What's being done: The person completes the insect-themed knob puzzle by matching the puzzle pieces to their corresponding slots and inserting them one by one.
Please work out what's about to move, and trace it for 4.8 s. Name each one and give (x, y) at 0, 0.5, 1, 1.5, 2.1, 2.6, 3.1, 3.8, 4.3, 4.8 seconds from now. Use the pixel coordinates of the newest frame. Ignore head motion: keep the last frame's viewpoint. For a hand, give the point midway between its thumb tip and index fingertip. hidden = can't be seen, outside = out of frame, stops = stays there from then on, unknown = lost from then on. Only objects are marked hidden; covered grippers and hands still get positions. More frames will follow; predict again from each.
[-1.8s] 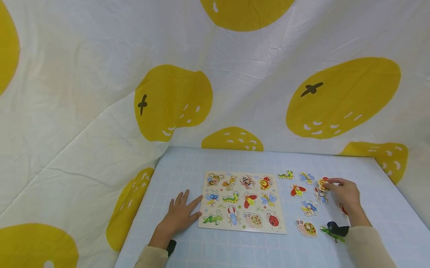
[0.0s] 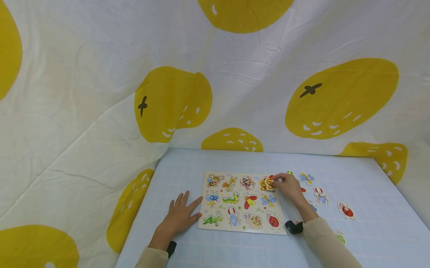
right hand: (273, 183) (267, 184) (265, 185) (265, 185) (271, 181) (284, 182) (304, 189) (311, 204) (310, 208) (309, 211)

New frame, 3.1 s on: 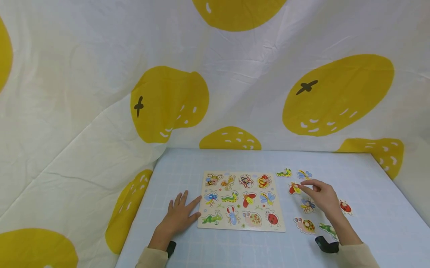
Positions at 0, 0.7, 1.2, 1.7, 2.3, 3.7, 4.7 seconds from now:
blue fly puzzle piece: (307, 205) (307, 205) (306, 206) (306, 205) (304, 204) (252, 193) (215, 196)
right hand: (302, 186) (309, 201) (309, 205) (308, 208) (307, 205) (252, 192) (214, 198)

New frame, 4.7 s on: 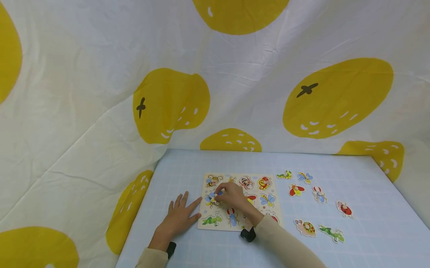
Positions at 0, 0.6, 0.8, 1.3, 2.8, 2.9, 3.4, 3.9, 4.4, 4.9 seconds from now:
right hand: (214, 199) (208, 202) (208, 203) (207, 202) (229, 189) (232, 188) (249, 180) (270, 172) (284, 169) (287, 173)

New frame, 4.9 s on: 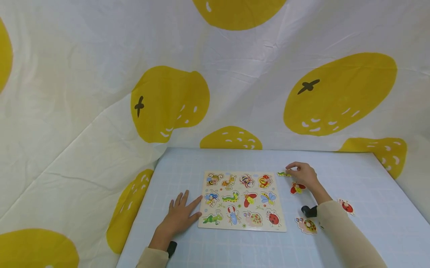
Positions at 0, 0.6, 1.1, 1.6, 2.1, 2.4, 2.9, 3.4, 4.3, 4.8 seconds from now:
green caterpillar puzzle piece: (286, 173) (285, 173) (285, 173) (285, 173) (281, 174) (274, 177) (258, 185) (246, 191) (232, 197) (230, 197)
right hand: (288, 171) (287, 174) (287, 174) (288, 174) (283, 175) (276, 177) (259, 186) (246, 193) (230, 201) (228, 200)

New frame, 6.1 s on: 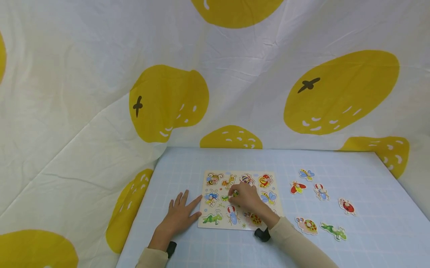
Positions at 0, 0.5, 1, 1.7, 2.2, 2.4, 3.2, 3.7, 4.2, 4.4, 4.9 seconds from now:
right hand: (228, 200) (237, 191) (251, 187) (271, 185) (287, 183) (291, 183) (298, 187) (300, 188) (299, 189) (299, 189) (295, 188)

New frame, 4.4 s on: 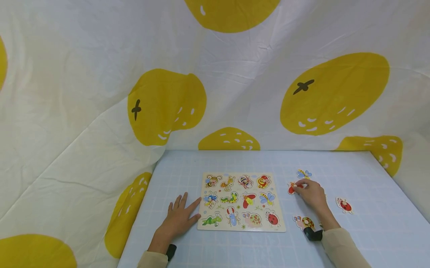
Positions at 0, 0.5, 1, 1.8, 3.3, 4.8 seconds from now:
red-winged firefly puzzle piece: (294, 188) (292, 188) (286, 188) (269, 194) (249, 199) (249, 200)
right hand: (297, 189) (294, 188) (286, 188) (268, 194) (246, 200) (252, 192)

